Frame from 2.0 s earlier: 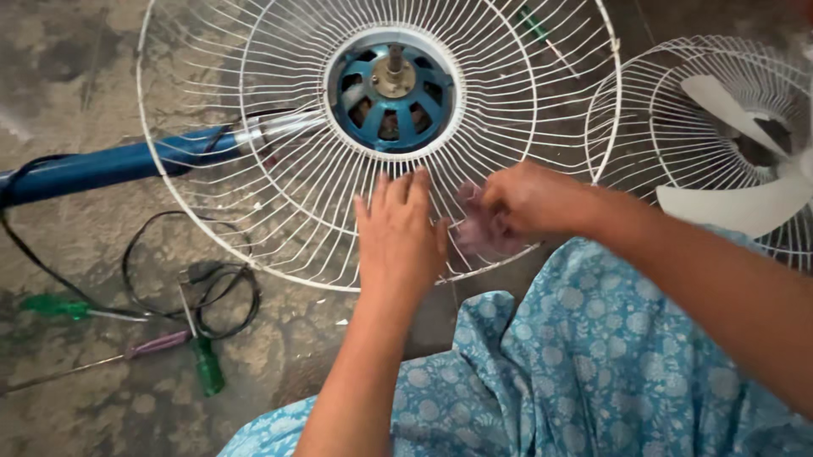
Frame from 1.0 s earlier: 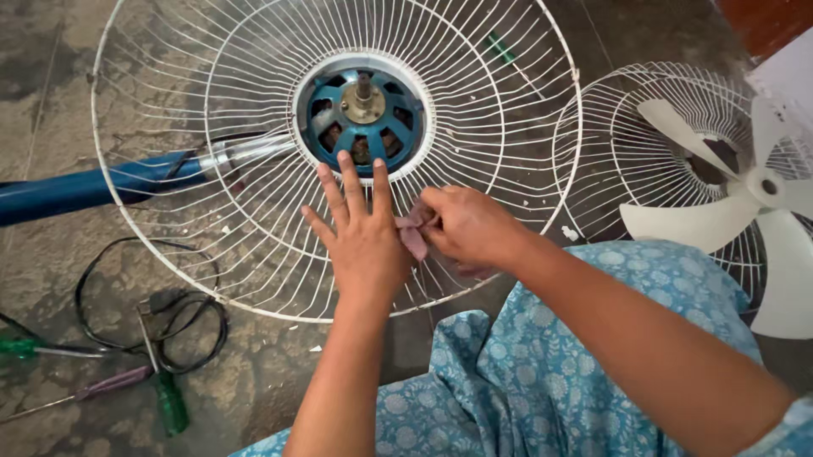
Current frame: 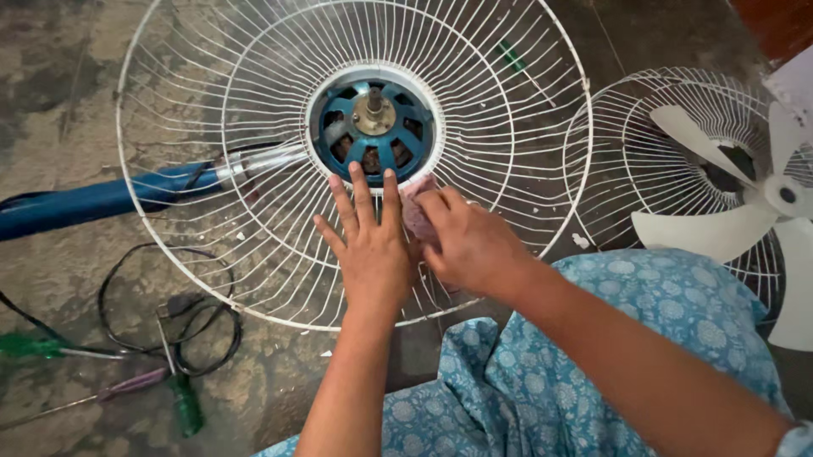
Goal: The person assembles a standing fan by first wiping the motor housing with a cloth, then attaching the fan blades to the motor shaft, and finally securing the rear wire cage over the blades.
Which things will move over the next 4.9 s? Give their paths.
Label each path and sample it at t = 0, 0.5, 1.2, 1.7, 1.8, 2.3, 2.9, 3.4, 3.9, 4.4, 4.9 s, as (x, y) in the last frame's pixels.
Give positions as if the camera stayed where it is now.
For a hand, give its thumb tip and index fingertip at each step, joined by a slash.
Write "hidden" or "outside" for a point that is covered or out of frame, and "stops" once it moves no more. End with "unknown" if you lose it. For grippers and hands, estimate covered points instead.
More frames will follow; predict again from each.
pink cloth: (420, 211) (459, 220) hidden hidden hidden hidden (459, 216) (476, 129) (444, 157) (498, 223) (493, 133)
white rear wire cage: (368, 126) (373, 123) (365, 128) (360, 132) (362, 132) (368, 129) (384, 126) (406, 116) (383, 121) (420, 114) (381, 126)
left hand: (413, 236)/(389, 169) (429, 243)/(389, 170) (369, 161)/(354, 212) (294, 160)/(360, 197) (335, 169)/(364, 174) (352, 157)/(411, 195) (466, 199)/(459, 171) (476, 135)/(458, 101) (482, 183)/(494, 148) (503, 207)/(505, 207) (494, 144)/(490, 127)
right hand: (422, 246)/(419, 202) (459, 185)/(466, 174) (346, 260)/(330, 233) (338, 261)/(328, 248) (338, 249)/(338, 237) (350, 244)/(347, 226) (462, 192)/(457, 169) (548, 139)/(555, 84) (559, 153)/(537, 100) (573, 141)/(624, 76) (546, 137)/(536, 115)

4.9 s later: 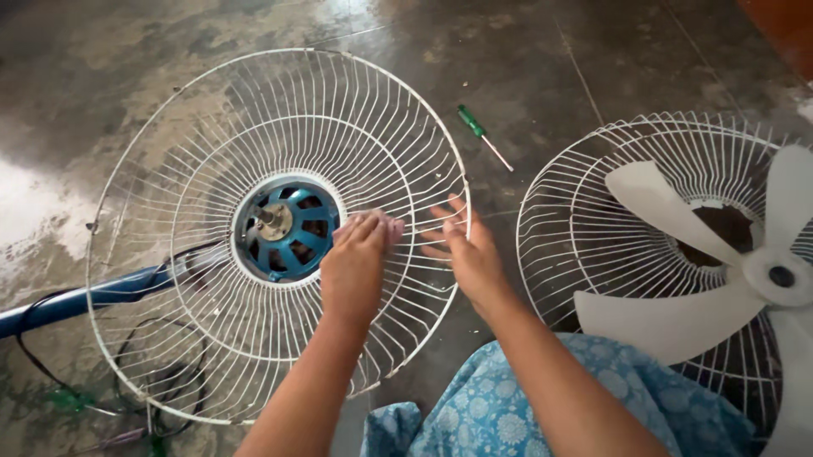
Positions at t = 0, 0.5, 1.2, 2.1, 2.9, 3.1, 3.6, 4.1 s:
pink cloth: (381, 228) (399, 244) (331, 221) (435, 246) (433, 195) (431, 216) (431, 229) (704, 204)
white five-blade fan propeller: (776, 275) (776, 275) (776, 275) (776, 275) (776, 275) (776, 275) (776, 275) (782, 259)
left hand: (380, 240)/(381, 222) (398, 249)/(401, 252) (326, 241)/(323, 228) (425, 261)/(419, 237) (423, 199)/(424, 178) (425, 236)/(426, 215) (411, 253)/(418, 228) (661, 221)/(688, 190)
right hand: (452, 222)/(453, 197) (448, 203)/(415, 207) (445, 200)/(410, 208) (454, 199)/(411, 210) (457, 196)/(417, 203) (455, 200)/(418, 204) (465, 195)/(484, 177) (717, 255)/(758, 212)

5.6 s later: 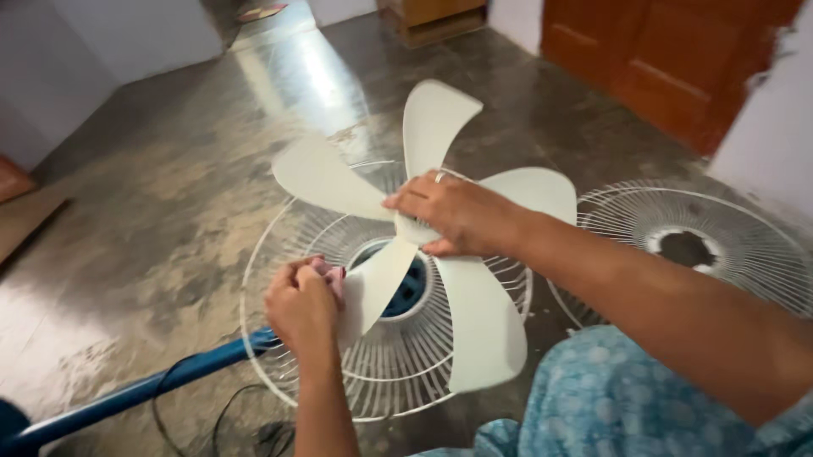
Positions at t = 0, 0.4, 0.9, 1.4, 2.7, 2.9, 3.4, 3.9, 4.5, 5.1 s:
pink cloth: (329, 278) (318, 297) (327, 300) (328, 301) (330, 302) stops
white five-blade fan propeller: (424, 226) (341, 250) (329, 250) (347, 249) (349, 253) (352, 255) (351, 255) (353, 253) (361, 255) (362, 256)
left hand: (307, 269)/(321, 257) (301, 272)/(302, 278) (309, 271)/(312, 277) (313, 274)/(315, 279) (315, 274)/(319, 282) (317, 275)/(319, 283) (318, 278)/(321, 285) stops
right hand: (428, 251)/(389, 202) (369, 276)/(328, 232) (366, 278)/(331, 236) (379, 277)/(352, 242) (372, 273)/(366, 248) (380, 267)/(370, 247) (377, 268)/(374, 243) (386, 267)/(365, 237) (396, 278)/(363, 248) (397, 277)/(362, 249)

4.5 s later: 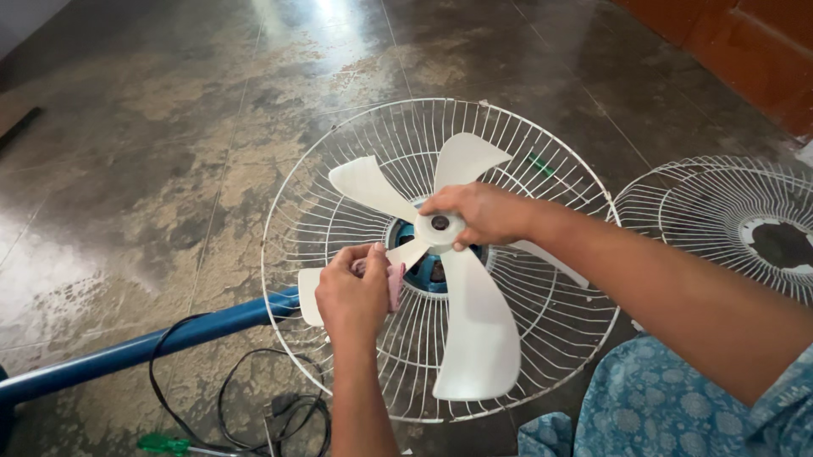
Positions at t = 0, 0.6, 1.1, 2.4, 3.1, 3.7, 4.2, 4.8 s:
pink cloth: (390, 282) (389, 281) (388, 281) (392, 277) (404, 278) (406, 277) (407, 287) (397, 276)
white five-blade fan propeller: (440, 223) (440, 224) (443, 223) (443, 207) (441, 212) (439, 221) stops
left hand: (378, 246)/(376, 252) (378, 248)/(375, 254) (374, 246)/(371, 254) (376, 242)/(369, 248) (403, 254)/(381, 252) (404, 251)/(383, 253) (401, 253)/(382, 253) (383, 240)/(372, 240)
right hand: (460, 250)/(421, 210) (461, 249)/(421, 212) (462, 248)/(424, 210) (462, 235)/(414, 198) (464, 240)/(413, 209) (461, 247)/(409, 218) (454, 256)/(420, 211) (420, 213)/(468, 206)

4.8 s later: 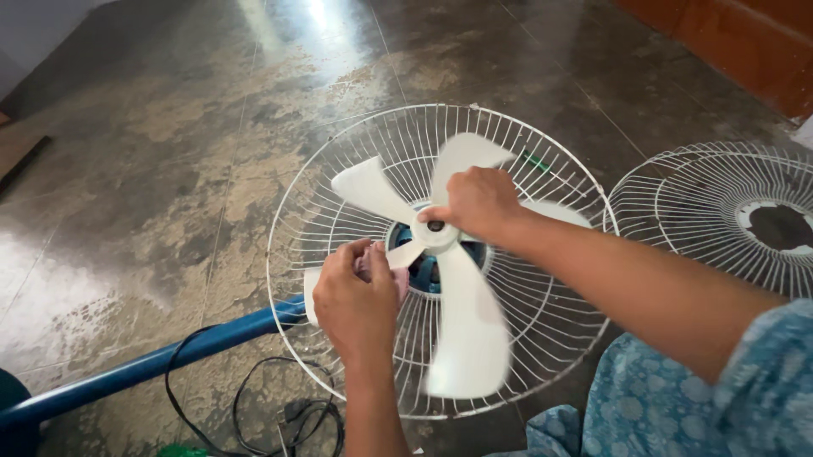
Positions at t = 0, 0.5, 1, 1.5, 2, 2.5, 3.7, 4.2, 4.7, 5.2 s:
pink cloth: (394, 278) (394, 278) (317, 333) (308, 316) (309, 311) (309, 311) (289, 301) (299, 303) (302, 305) (306, 308)
white five-blade fan propeller: (436, 226) (442, 233) (434, 229) (428, 219) (420, 214) (420, 207) stops
white rear wire cage: (438, 255) (438, 255) (440, 254) (435, 247) (433, 244) (434, 242) (432, 237) (430, 238) (429, 239) (438, 237)
left hand: (379, 244)/(368, 244) (375, 244)/(367, 245) (279, 309)/(283, 322) (272, 298)/(279, 302) (273, 298)/(272, 292) (274, 300)/(267, 293) (249, 302)/(267, 295) (268, 296)/(267, 297) (268, 300)/(272, 294) (248, 288)/(295, 303)
right hand: (415, 216)/(463, 207) (467, 255)/(408, 233) (447, 246)/(403, 236) (438, 233)/(396, 223) (436, 224)/(394, 221) (395, 165)/(390, 131) (411, 211)/(403, 176) (446, 221)/(398, 203) (426, 228)/(388, 200) (400, 185)/(432, 193)

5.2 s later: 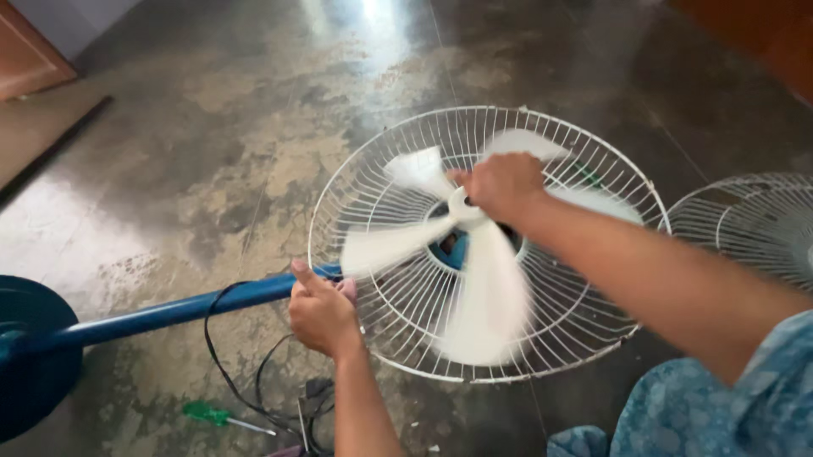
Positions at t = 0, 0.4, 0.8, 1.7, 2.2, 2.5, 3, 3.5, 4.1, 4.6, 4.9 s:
pink cloth: (346, 291) (340, 301) (342, 307) (349, 302) (353, 300) (341, 289) (347, 298) (349, 295) (346, 294) (359, 296) hidden
left hand: (296, 262)/(334, 284) (290, 276)/(325, 293) (296, 278)/(318, 294) (328, 287)/(300, 285) (309, 263)/(316, 281) (308, 259)/(313, 280) (308, 260)/(309, 276) (309, 258)/(307, 272) (309, 258)/(309, 276) (317, 250)/(303, 265) (441, 262)/(409, 236)
right hand: (452, 183)/(481, 195) (460, 177)/(499, 179) (482, 199)/(491, 182) (476, 243)/(437, 214) (450, 213)/(489, 200) (470, 246)/(463, 191) (466, 237)/(468, 187) (469, 233)/(471, 187) (454, 234)/(481, 201) (522, 196)/(539, 181) (565, 243)/(570, 227)

